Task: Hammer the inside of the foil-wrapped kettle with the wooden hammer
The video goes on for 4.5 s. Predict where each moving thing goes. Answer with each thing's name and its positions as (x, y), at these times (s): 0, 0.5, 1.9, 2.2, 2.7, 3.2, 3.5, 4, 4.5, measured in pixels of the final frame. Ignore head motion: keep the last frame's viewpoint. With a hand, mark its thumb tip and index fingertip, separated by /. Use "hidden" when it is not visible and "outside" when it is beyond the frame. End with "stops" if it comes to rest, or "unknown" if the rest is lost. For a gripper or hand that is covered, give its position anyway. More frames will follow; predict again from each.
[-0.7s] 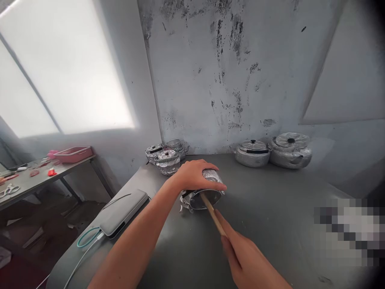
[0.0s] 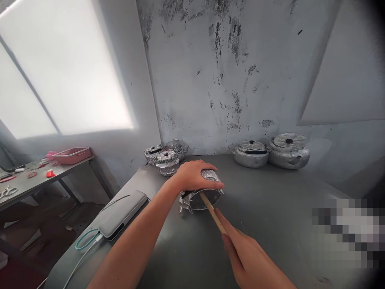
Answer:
right hand: (222, 234)/(209, 210) (216, 243)/(213, 227) (217, 244)/(214, 226) (217, 237)/(208, 223) (220, 238)/(210, 221) (218, 247)/(215, 230) stops

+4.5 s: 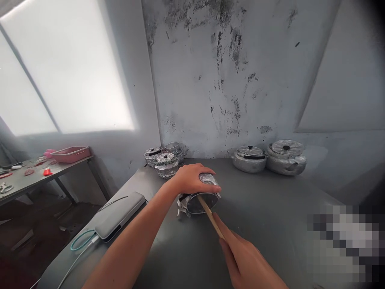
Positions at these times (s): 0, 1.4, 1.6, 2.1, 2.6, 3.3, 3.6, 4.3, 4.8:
left hand: (221, 189)/(216, 175) (223, 205)/(223, 182) (222, 203)/(222, 181) (218, 195)/(219, 178) (215, 185)/(211, 173) (206, 185)/(205, 171) stops

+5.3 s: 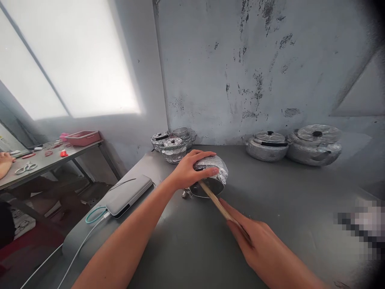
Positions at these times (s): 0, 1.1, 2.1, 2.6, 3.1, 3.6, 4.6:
wooden hammer: (223, 210) (222, 208) (222, 209) (225, 206) (223, 207) (223, 208) (228, 198)
right hand: (230, 219)/(218, 201) (229, 220)/(217, 199) (229, 218)/(215, 201) (232, 217)/(220, 199) (231, 220)/(216, 201) (230, 219)/(216, 217) (236, 208)/(243, 220)

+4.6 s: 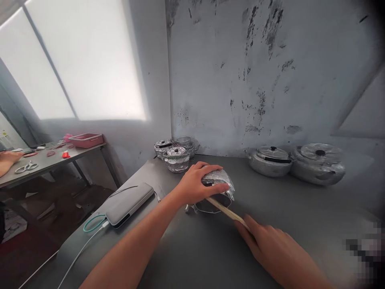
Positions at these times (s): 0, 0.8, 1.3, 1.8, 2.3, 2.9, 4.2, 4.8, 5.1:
right hand: (240, 225)/(247, 239) (240, 224)/(251, 243) (241, 225)/(251, 245) (240, 225)/(251, 246) (241, 224)/(250, 244) (242, 222)/(254, 244) (239, 226)/(247, 245) stops

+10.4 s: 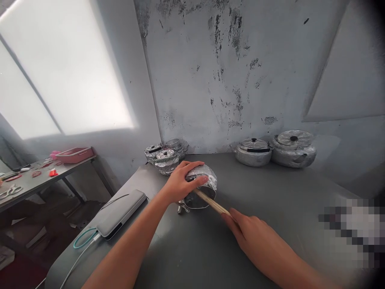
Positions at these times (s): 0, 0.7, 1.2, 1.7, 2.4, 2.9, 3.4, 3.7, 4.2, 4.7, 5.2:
wooden hammer: (218, 207) (218, 206) (217, 208) (221, 211) (219, 217) (216, 215) (216, 214) (217, 213) (220, 214) (215, 215) (220, 213)
right hand: (226, 214)/(235, 234) (228, 217)/(236, 231) (229, 217)/(237, 233) (228, 220)/(219, 207) (229, 230)/(216, 208) (228, 226)/(214, 210) (228, 228)/(213, 213) (230, 228)/(214, 211) (228, 228)/(213, 208) (227, 230)/(210, 213) (228, 225)/(214, 204)

